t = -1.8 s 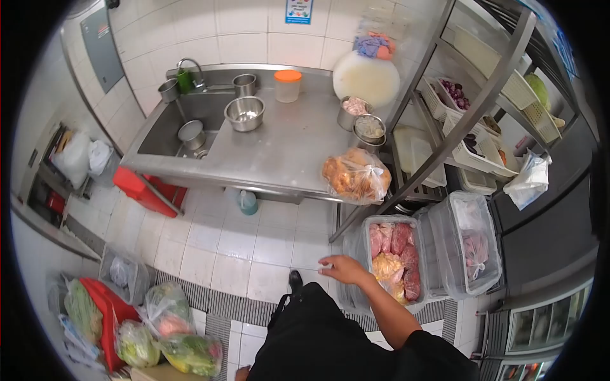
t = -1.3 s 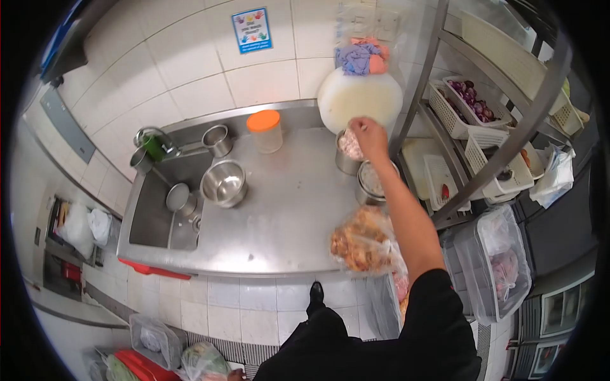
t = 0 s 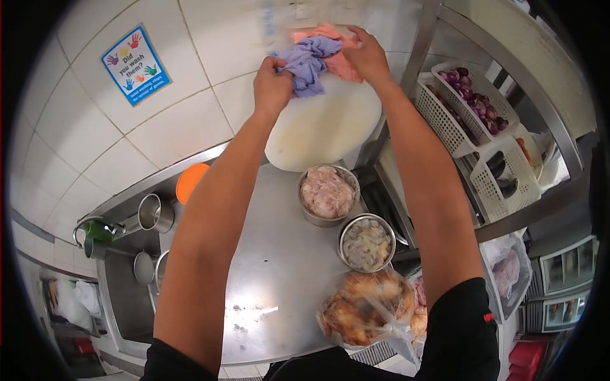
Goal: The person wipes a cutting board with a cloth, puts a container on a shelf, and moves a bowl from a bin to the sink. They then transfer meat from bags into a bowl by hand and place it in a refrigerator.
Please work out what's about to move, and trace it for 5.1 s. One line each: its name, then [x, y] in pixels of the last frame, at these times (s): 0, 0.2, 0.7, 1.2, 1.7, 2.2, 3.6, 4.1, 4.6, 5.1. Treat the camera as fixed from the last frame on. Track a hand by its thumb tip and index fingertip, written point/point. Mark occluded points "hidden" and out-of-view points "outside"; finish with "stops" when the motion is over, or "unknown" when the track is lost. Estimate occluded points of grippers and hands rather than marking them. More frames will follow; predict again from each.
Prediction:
salmon pink cloth: [341, 59] [336, 62] [439, 81] outside outside hidden hidden hidden hidden hidden
salmon pink cloth: hidden hidden hidden hidden outside [482, 379] [533, 358] [527, 374] hidden hidden
left hand: [290, 70]/[285, 61] [308, 80]/[303, 55] [311, 90]/[309, 52] [372, 373]/[380, 357] outside outside unknown
right hand: [342, 49]/[351, 27] [332, 61]/[335, 46] [451, 69]/[442, 55] outside outside unknown

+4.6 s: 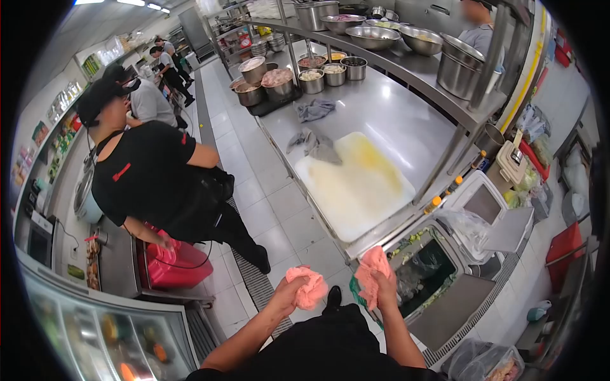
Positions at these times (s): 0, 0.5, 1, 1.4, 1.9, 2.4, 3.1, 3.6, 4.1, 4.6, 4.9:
salmon pink cloth: [372, 274] [356, 211] [324, 223] [340, 240] outside outside hidden hidden [572, 299] hidden [564, 317]
salmon pink cloth: [307, 287] [278, 187] [270, 109] [276, 121] [276, 121] [276, 121] hidden hidden hidden hidden hidden
left hand: [302, 272]/[308, 268] [254, 159]/[271, 156] [255, 91]/[265, 92] [326, 228]/[335, 227] outside/[402, 380] outside unknown
right hand: [375, 268]/[376, 253] [379, 199]/[358, 199] [343, 216]/[335, 213] [345, 247]/[355, 239] outside outside unknown

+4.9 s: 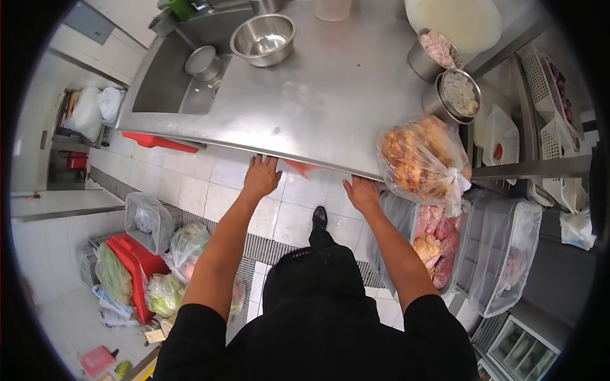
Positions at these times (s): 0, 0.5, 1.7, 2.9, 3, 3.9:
salmon pink cloth: [301, 168] [333, 183] hidden hidden hidden hidden
plastic container with orange lid: [333, 9] [333, 9] [333, 9] [333, 9] [333, 9] outside
left hand: [279, 170]/[276, 149] [280, 163]/[280, 152] [195, 206]/[206, 199] [205, 221]/[212, 218] [211, 219]/[217, 216] outside
right hand: [348, 180]/[355, 167] [347, 178]/[358, 167] [307, 278]/[307, 277] [325, 259]/[326, 258] [327, 259]/[327, 258] [307, 287]/[305, 286]

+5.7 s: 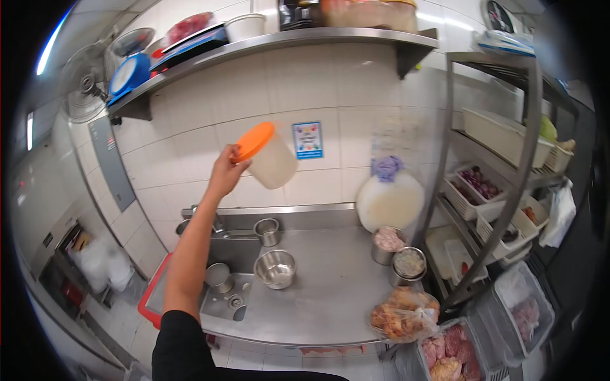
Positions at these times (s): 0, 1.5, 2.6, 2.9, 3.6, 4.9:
empty steel mixing bowl: [275, 269] [275, 269] [275, 269] [275, 269] [277, 268] outside

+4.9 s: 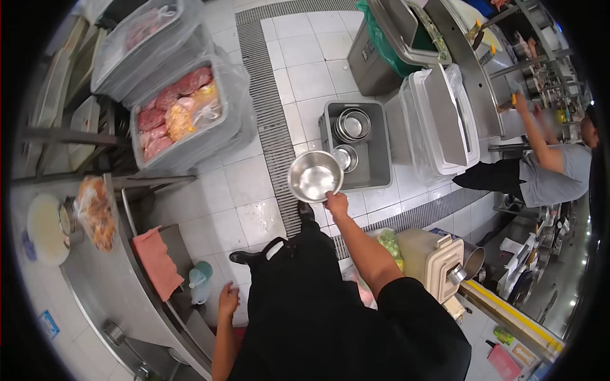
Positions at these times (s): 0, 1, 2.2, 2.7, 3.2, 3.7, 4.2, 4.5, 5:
empty steel mixing bowl: [315, 176] [358, 120] stops
steel pot of raw meat: [68, 231] [68, 231] [68, 231] [68, 231] [68, 231] [67, 231] [80, 258] [69, 288] [53, 195]
left hand: [236, 287]/[231, 280] [260, 269]/[258, 268] [100, 248]/[86, 243] [100, 245]/[89, 237] [74, 241]/[76, 238] [70, 238]/[67, 243] [74, 259]/[75, 264] [69, 290]/[72, 297] [53, 206]/[53, 218]
right hand: [327, 191]/[326, 197] [357, 132]/[354, 135] [272, 216]/[277, 214] [234, 212]/[241, 211] [215, 183]/[223, 183] [182, 141]/[189, 142] [223, 149]/[229, 150] [274, 182]/[281, 185] [270, 88]/[271, 92]

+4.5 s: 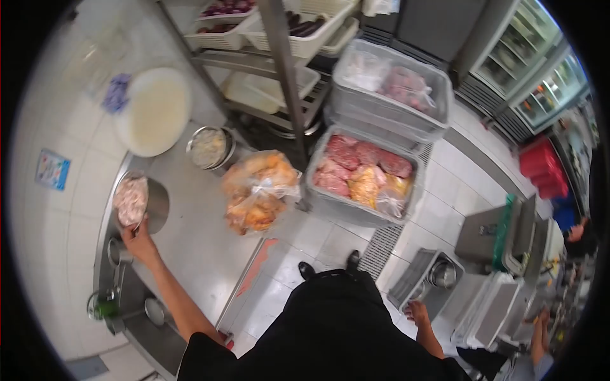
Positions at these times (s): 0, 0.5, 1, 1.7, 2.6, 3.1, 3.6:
steel pot of raw meat: [138, 203] [280, 155] [475, 112] [529, 127] [524, 120] [507, 92] [473, 47]
grey refrigerator door: [434, 24] [434, 24] [434, 24] [434, 24] outside outside outside
left hand: [145, 215]/[139, 222] [301, 192]/[285, 199] [487, 134]/[484, 127] [525, 116]/[527, 109] outside outside outside
right hand: [409, 298]/[407, 300] [455, 247]/[451, 247] [510, 180]/[502, 184] [530, 142]/[528, 141] [526, 124]/[525, 125] [510, 96]/[510, 97] [482, 51]/[482, 52]

